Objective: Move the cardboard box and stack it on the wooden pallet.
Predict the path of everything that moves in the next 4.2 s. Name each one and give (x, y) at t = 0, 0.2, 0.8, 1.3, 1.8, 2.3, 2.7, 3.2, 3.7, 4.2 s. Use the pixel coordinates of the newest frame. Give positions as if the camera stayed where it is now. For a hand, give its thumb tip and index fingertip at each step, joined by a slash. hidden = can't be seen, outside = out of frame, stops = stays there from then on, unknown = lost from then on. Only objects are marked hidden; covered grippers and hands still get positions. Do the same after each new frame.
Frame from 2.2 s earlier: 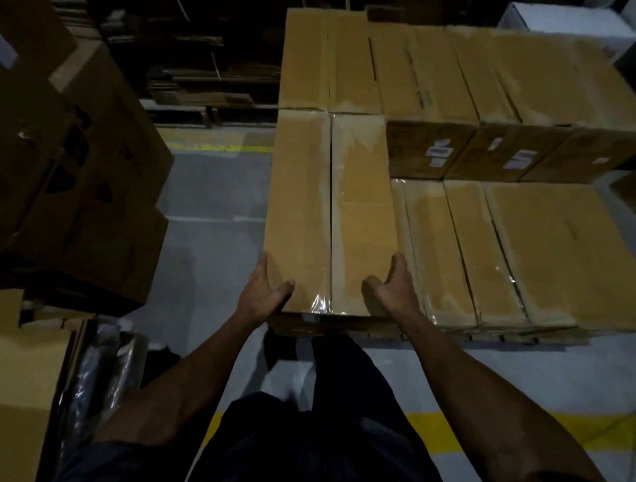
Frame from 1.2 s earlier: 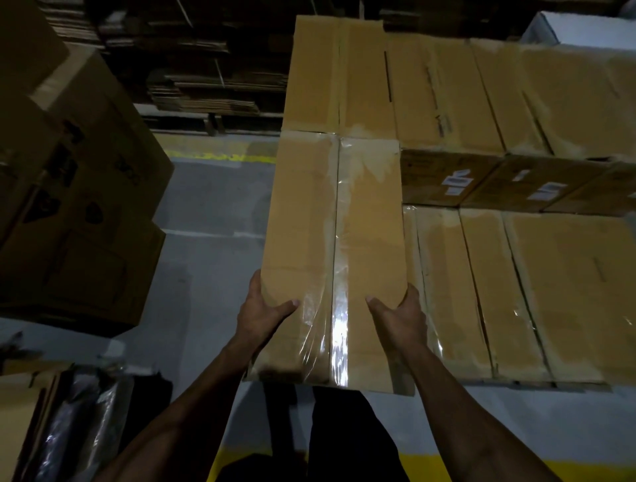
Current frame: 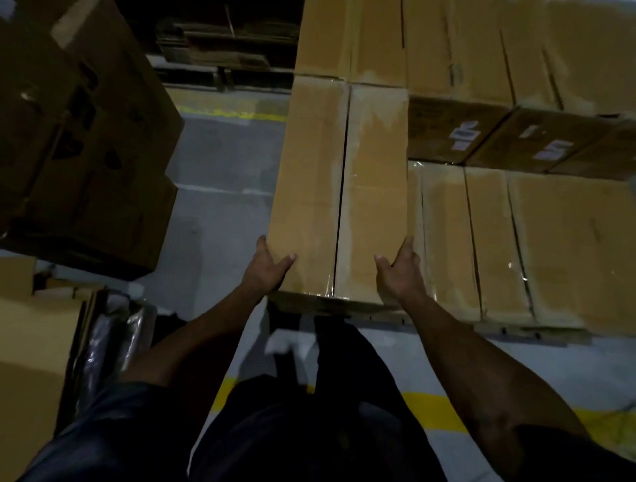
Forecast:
long cardboard box with pale patches: (343, 189) (342, 187) (344, 187) (343, 180) (344, 179) (344, 187) (342, 202) (342, 202) (342, 202) hidden
left hand: (295, 254)/(269, 239) (285, 265)/(273, 265) (283, 264)/(276, 264) (288, 255)/(276, 258) (286, 260)/(274, 262) (285, 277)/(268, 256) (293, 336)/(286, 303) (407, 423)/(406, 378) outside/(613, 461) outside
right hand: (378, 253)/(413, 236) (383, 270)/(414, 256) (391, 270)/(413, 261) (392, 264)/(415, 254) (390, 265)/(414, 255) (391, 292)/(406, 282) (389, 381)/(414, 375) outside outside outside

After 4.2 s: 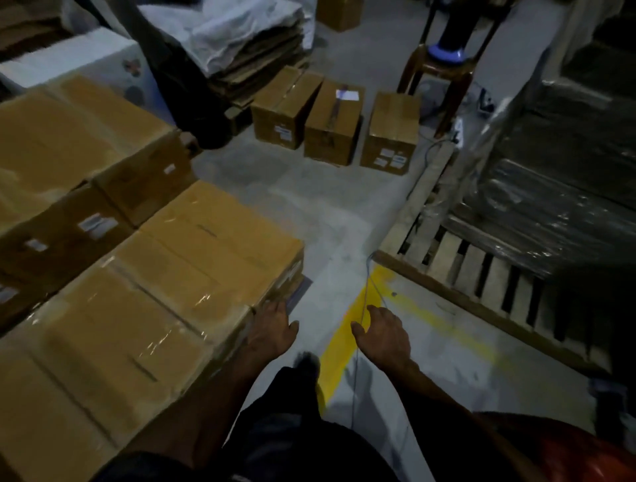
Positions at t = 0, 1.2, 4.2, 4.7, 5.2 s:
cardboard box with blue printed tape and white label: (334, 122) (334, 122) (332, 66) (316, 28) (322, 58)
left hand: (296, 322)/(279, 313) (335, 97)/(322, 95) (325, 40)/(315, 46) (324, 17)/(305, 17) (349, 48)/(350, 59)
right hand: (354, 320)/(371, 304) (372, 96)/(380, 96) (348, 45)/(355, 53) (320, 8)/outside (308, 25)/(279, 12)

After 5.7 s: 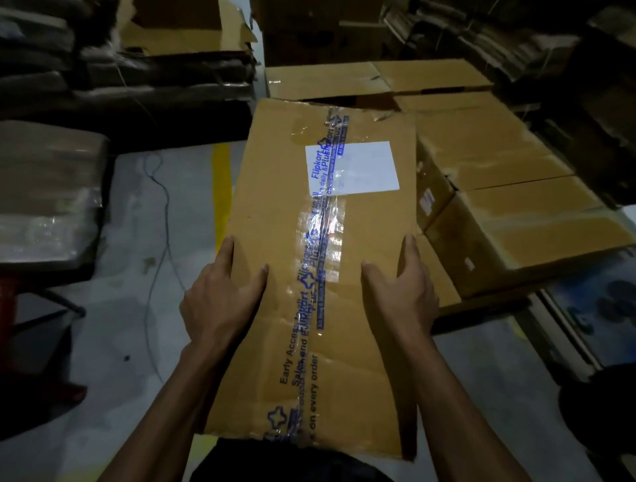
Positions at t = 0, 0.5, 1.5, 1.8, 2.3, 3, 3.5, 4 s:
cardboard box with blue printed tape and white label: (320, 270) (268, 197) (329, 137) (329, 129) (323, 130) (329, 135) (338, 141) (342, 150)
left hand: (263, 262)/(225, 231) (210, 167)/(180, 146) (301, 82)/(290, 79) (308, 72)/(300, 73) (308, 77)/(304, 75) (315, 96)/(318, 91) (320, 108)/(326, 93) (322, 114)/(323, 110)
right hand: (371, 256)/(416, 229) (299, 165)/(338, 145) (350, 99)/(370, 113) (345, 93)/(362, 107) (334, 101)/(347, 117) (338, 114)/(350, 130) (341, 124)/(352, 138) (347, 133)/(357, 149)

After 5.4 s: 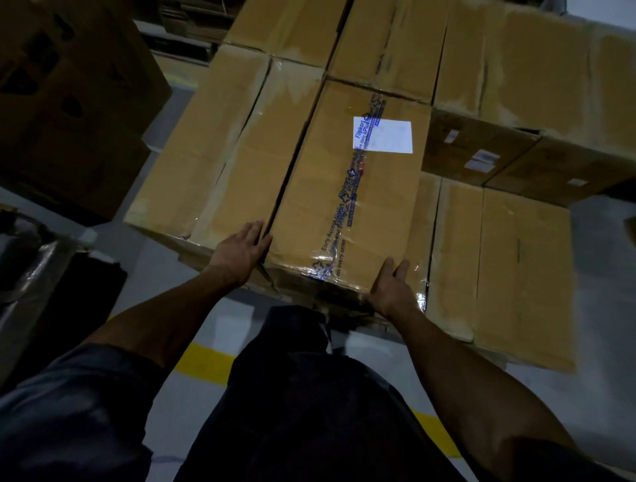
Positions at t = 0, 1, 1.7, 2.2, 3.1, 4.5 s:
cardboard box with blue printed tape and white label: (350, 184) (345, 200) stops
left hand: (245, 255)/(271, 226) (326, 273)/(319, 253) (443, 314)/(437, 286) (554, 372)/(545, 348) outside outside
right hand: (361, 298)/(392, 258) (401, 307)/(417, 299) (481, 361)/(490, 364) (580, 429)/(596, 443) outside outside

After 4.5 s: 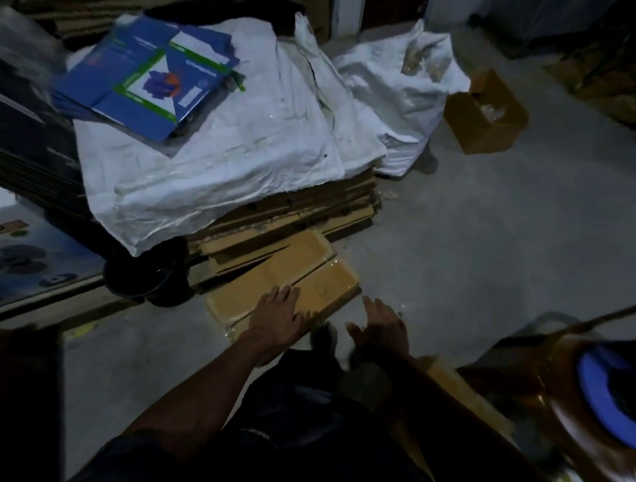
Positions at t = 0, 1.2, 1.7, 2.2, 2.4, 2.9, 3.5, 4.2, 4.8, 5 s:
cardboard box with clear tape and circle mark: (283, 286) (283, 286) (283, 286) (281, 299) (278, 301) (289, 294) (300, 269) (265, 365) outside outside
left hand: (304, 309)/(296, 285) (304, 225)/(286, 250) (303, 288)/(308, 300) (311, 302)/(322, 317) (307, 303)/(313, 309) (309, 293)/(317, 304) (325, 273)/(340, 290) (340, 392)/(364, 461) outside outside
right hand: (346, 329)/(363, 316) (306, 202)/(289, 197) (298, 242)/(279, 239) (292, 267)/(270, 257) (289, 268)/(269, 260) (289, 266)/(272, 261) (292, 231)/(270, 227) (280, 295)/(238, 279) outside outside

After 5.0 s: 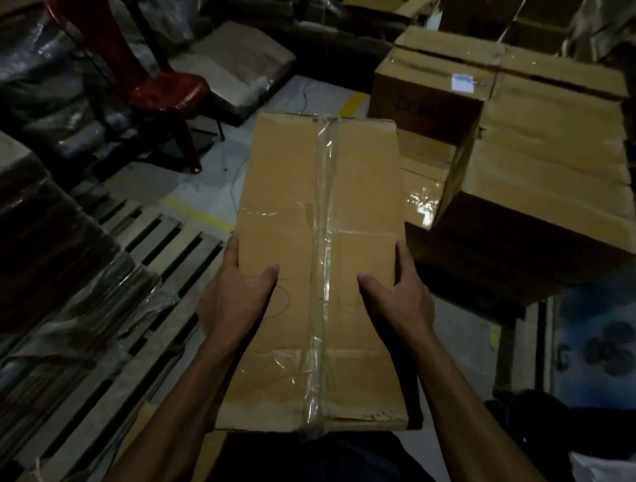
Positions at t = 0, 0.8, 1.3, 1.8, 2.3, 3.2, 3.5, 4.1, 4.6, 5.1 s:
cardboard box with clear tape and circle mark: (320, 268) (254, 115) (272, 58) (302, 15) (333, 8) (380, 43) (386, 51) (392, 64) (407, 84) (407, 97)
left hand: (277, 259)/(232, 229) (221, 96)/(198, 81) (244, 42)/(226, 29) outside outside (383, 21)/(394, 15) (394, 31)/(401, 33) (400, 48)/(408, 50) (409, 71)/(416, 69) (410, 78)/(420, 78)
right hand: (363, 270)/(405, 237) (276, 111)/(313, 97) (290, 58)/(319, 46) (317, 13)/(344, 5) (339, 4)/(365, 2) (380, 42)/(395, 54) (385, 47)/(387, 64) (389, 60)/(389, 79) (402, 75)/(402, 102) (396, 100)/(401, 113)

